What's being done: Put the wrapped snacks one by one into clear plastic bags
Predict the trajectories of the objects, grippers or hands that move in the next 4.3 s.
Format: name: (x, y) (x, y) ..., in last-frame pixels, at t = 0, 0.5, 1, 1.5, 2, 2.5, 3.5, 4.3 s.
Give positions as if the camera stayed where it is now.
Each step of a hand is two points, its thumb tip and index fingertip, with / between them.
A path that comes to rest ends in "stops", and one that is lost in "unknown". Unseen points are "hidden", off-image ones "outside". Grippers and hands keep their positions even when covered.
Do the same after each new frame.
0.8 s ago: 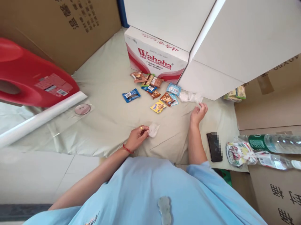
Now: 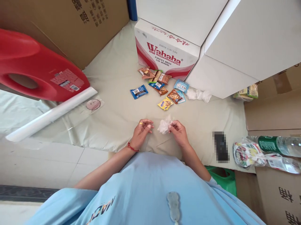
clear plastic bag: (165, 126) (164, 124) (165, 124) (160, 124) (163, 121) (161, 122) (156, 127) (158, 133)
left hand: (152, 126)/(152, 122) (153, 122)/(152, 123) (148, 122)/(145, 122) (144, 122)/(141, 121) (141, 123)/(138, 123) (137, 117)/(141, 120) (143, 126)/(146, 124) (142, 136)/(144, 125)
right hand: (168, 126)/(170, 126) (174, 127)/(175, 127) (183, 123)/(184, 124) (172, 123)/(173, 121) (190, 125)/(191, 121) (155, 129)/(150, 129) (170, 124)/(173, 118) (175, 118)/(174, 115)

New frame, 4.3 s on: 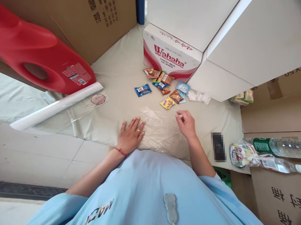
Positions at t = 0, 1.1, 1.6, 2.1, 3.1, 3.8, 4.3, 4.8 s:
green-edged cracker packet: (160, 77) (160, 77) (160, 77) (164, 73) (156, 118) (153, 119) stops
light blue snack packet: (182, 97) (182, 97) (182, 97) (182, 97) (182, 97) (182, 97) (171, 115) (156, 122)
left hand: (144, 132)/(146, 122) (149, 115)/(151, 107) stops
right hand: (177, 116)/(176, 113) (179, 129)/(176, 124) (167, 80)/(166, 84) (167, 77)/(169, 79) (156, 128)/(157, 119) (183, 100)/(186, 101) (177, 114)/(179, 113) (155, 128)/(157, 117)

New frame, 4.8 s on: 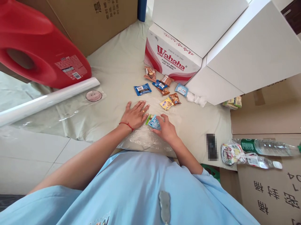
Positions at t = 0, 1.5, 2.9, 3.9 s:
clear plastic bag: (150, 136) (154, 132) (154, 125) (161, 128)
left hand: (148, 114)/(149, 106) (124, 130)/(137, 122) (135, 120)/(144, 117) (144, 122)/(144, 118)
right hand: (154, 128)/(156, 117) (167, 145)/(163, 143) (172, 132)/(169, 133) (155, 149)/(147, 140)

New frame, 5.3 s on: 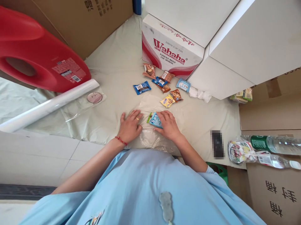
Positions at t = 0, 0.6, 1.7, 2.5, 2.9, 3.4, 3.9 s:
clear plastic bag: (155, 128) (156, 127) (156, 129) (157, 130) (156, 129) (157, 128) (163, 122)
green-edged cracker packet: (154, 119) (156, 120) (158, 120) (158, 120) (157, 120) (162, 122) (162, 121)
light blue snack packet: (157, 121) (159, 122) (162, 122) stops
left hand: (139, 125)/(144, 115) (134, 123)/(136, 112) (137, 118)/(137, 118) (147, 120)/(147, 114) (142, 118)/(141, 112) (133, 127)/(145, 122) (144, 112)/(141, 115)
right hand: (155, 128)/(156, 113) (158, 126)/(157, 115) (162, 127)/(159, 116) (159, 127)/(158, 115) (159, 127)/(159, 116) (171, 153)/(167, 146) (180, 122)/(179, 124)

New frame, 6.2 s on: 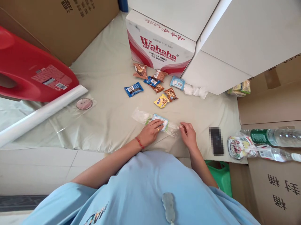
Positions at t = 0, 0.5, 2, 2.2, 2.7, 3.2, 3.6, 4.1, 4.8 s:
clear plastic bag: (156, 122) (152, 121) (160, 118) (157, 119) (157, 118) (200, 105) stops
green-edged cracker packet: (159, 122) (158, 122) (159, 118) (156, 119) (156, 118) (200, 105) stops
clear plastic bag: (202, 92) (202, 92) (202, 92) (202, 92) (202, 92) (202, 92) (203, 92) (196, 95) (152, 124)
left hand: (158, 130)/(165, 127) (157, 131)/(165, 127) (158, 124)/(161, 124) (158, 131)/(163, 124) (131, 131)/(137, 127) (125, 133)/(128, 129) (125, 133)/(128, 129) (124, 133)/(127, 130) (149, 125)/(145, 128)
right hand: (178, 127)/(177, 124) (168, 124)/(172, 126) (162, 135)/(157, 129) (166, 131)/(162, 123) (164, 124)/(158, 119) (205, 106)/(203, 106) (207, 95)/(206, 94) (197, 100)/(197, 101) (164, 126)/(165, 128)

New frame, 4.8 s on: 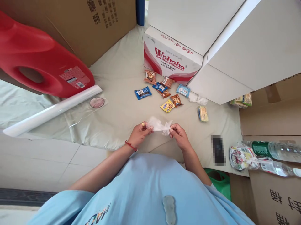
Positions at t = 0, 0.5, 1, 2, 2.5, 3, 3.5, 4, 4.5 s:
clear plastic bag: (159, 126) (162, 130) (153, 132) (159, 131) (157, 128) (159, 128) (168, 130) (161, 131) (160, 134)
left hand: (156, 127)/(151, 130) (158, 131)/(153, 131) (150, 133)/(146, 131) (147, 132)/(145, 131) (155, 132)/(150, 134) (152, 133)/(148, 135) (156, 129)/(158, 127) (154, 132)/(152, 130) (144, 130)/(141, 130)
right hand: (170, 129)/(171, 131) (165, 130)/(165, 129) (162, 134)/(158, 128) (165, 127)/(166, 127) (167, 130)/(168, 130) (168, 125)/(169, 127) (175, 129)/(174, 132) (176, 127)/(174, 130) (184, 122)/(182, 125)

